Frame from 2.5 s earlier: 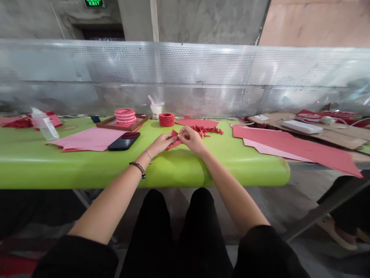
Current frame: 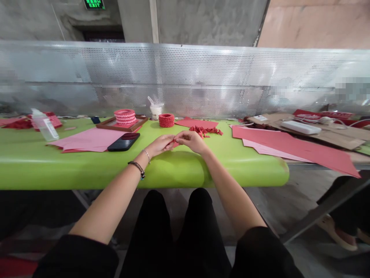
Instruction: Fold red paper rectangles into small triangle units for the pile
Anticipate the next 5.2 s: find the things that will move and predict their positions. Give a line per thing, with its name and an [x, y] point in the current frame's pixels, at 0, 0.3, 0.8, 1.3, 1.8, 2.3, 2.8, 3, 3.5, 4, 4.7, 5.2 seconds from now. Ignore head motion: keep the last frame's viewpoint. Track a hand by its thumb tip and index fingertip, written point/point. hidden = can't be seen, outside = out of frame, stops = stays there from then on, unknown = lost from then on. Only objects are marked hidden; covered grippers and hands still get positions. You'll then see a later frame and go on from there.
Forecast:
red paper rectangle: [175, 141] [176, 137] [177, 138] [176, 139] [176, 137] [175, 138] [177, 137] [178, 137] [178, 141] [192, 131] hidden hidden
left hand: [178, 136]/[175, 145] [176, 133]/[175, 143] [176, 136]/[177, 145] [180, 138]/[178, 145] [179, 138]/[177, 146] [179, 140]/[180, 142] [178, 139]/[179, 146] [179, 143]/[180, 147] [180, 140]/[180, 146] [172, 131]/[175, 135] [171, 135]/[170, 133] [174, 142]/[173, 138]
right hand: [176, 140]/[174, 140] [178, 137]/[176, 138] [179, 135]/[177, 138] [180, 137]/[179, 137] [180, 135]/[182, 143] [176, 139]/[180, 145] [176, 138]/[180, 142] [177, 139]/[177, 138] [179, 138]/[179, 143] [193, 125]/[192, 130] [183, 131]/[184, 129] [174, 135]/[175, 134]

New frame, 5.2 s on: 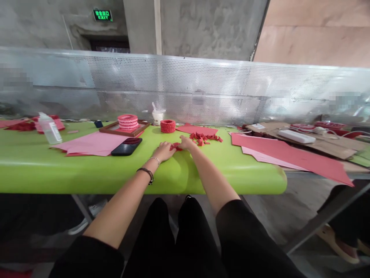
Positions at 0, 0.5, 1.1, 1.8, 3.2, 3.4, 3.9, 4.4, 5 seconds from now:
red paper rectangle: [176, 146] [178, 140] [173, 137] [177, 145] [178, 145] [178, 146] [175, 138] [176, 138] [178, 141]
right hand: [176, 141]/[176, 140] [174, 135]/[174, 133] [177, 130]/[171, 129] [181, 139]/[180, 142] [180, 139]/[183, 140] [181, 139]/[182, 140] [180, 140]/[178, 139] [180, 137]/[183, 140] [181, 138]/[183, 139]

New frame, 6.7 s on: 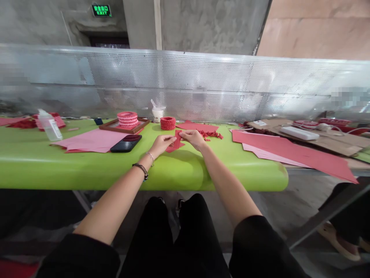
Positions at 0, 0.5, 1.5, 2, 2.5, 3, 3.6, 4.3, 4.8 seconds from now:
right hand: [178, 134]/[178, 136] [178, 133]/[177, 137] [177, 135]/[179, 138] [179, 133]/[180, 138] [176, 134]/[179, 143] [177, 134]/[180, 143] [175, 136]/[179, 145] [177, 140]/[178, 144] [178, 136]/[179, 140]

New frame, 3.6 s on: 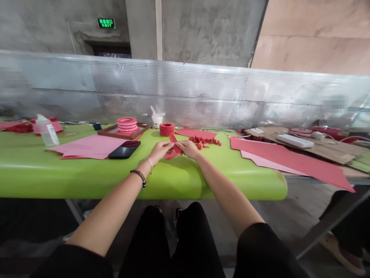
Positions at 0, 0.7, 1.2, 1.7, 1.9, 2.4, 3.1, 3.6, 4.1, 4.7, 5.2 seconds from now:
left hand: [175, 144]/[176, 144] [175, 146]/[175, 146] [170, 146]/[168, 147] [176, 146]/[175, 145] [176, 146]/[175, 145] [173, 143]/[173, 147] [174, 142]/[175, 145] [175, 144]/[176, 146] [176, 146]/[175, 151] [176, 146]/[173, 152] [175, 146]/[175, 147]
right hand: [175, 143]/[178, 152] [177, 147]/[177, 151] [177, 143]/[179, 147] [178, 144]/[178, 147] [180, 145]/[179, 147] [184, 140]/[180, 138] [177, 145]/[175, 146] [178, 143]/[181, 146] [178, 142]/[178, 142] [178, 141]/[177, 146] [177, 142]/[178, 148]

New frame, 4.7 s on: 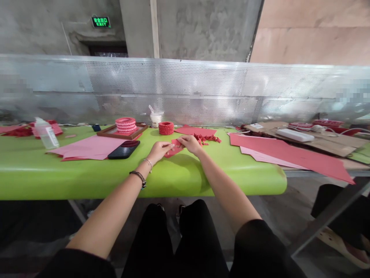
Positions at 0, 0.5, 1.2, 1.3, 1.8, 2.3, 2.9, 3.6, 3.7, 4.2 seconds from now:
red paper rectangle: [176, 144] [173, 146] [174, 147] [174, 147] [177, 140] [181, 137] [182, 142] [182, 144] [182, 144] [182, 141]
left hand: [175, 144]/[172, 150] [174, 144]/[174, 145] [176, 145]/[175, 149] [176, 143]/[175, 150] [179, 138]/[178, 143] [181, 136]/[182, 142] [184, 142]/[184, 146] [181, 143]/[181, 147] [181, 143]/[180, 147] [182, 140]/[183, 141]
right hand: [177, 139]/[176, 143] [176, 140]/[177, 146] [175, 143]/[175, 148] [175, 141]/[175, 147] [179, 135]/[178, 140] [179, 143]/[177, 136] [181, 144]/[177, 138] [185, 144]/[178, 139] [186, 144]/[179, 140] [186, 138]/[183, 139]

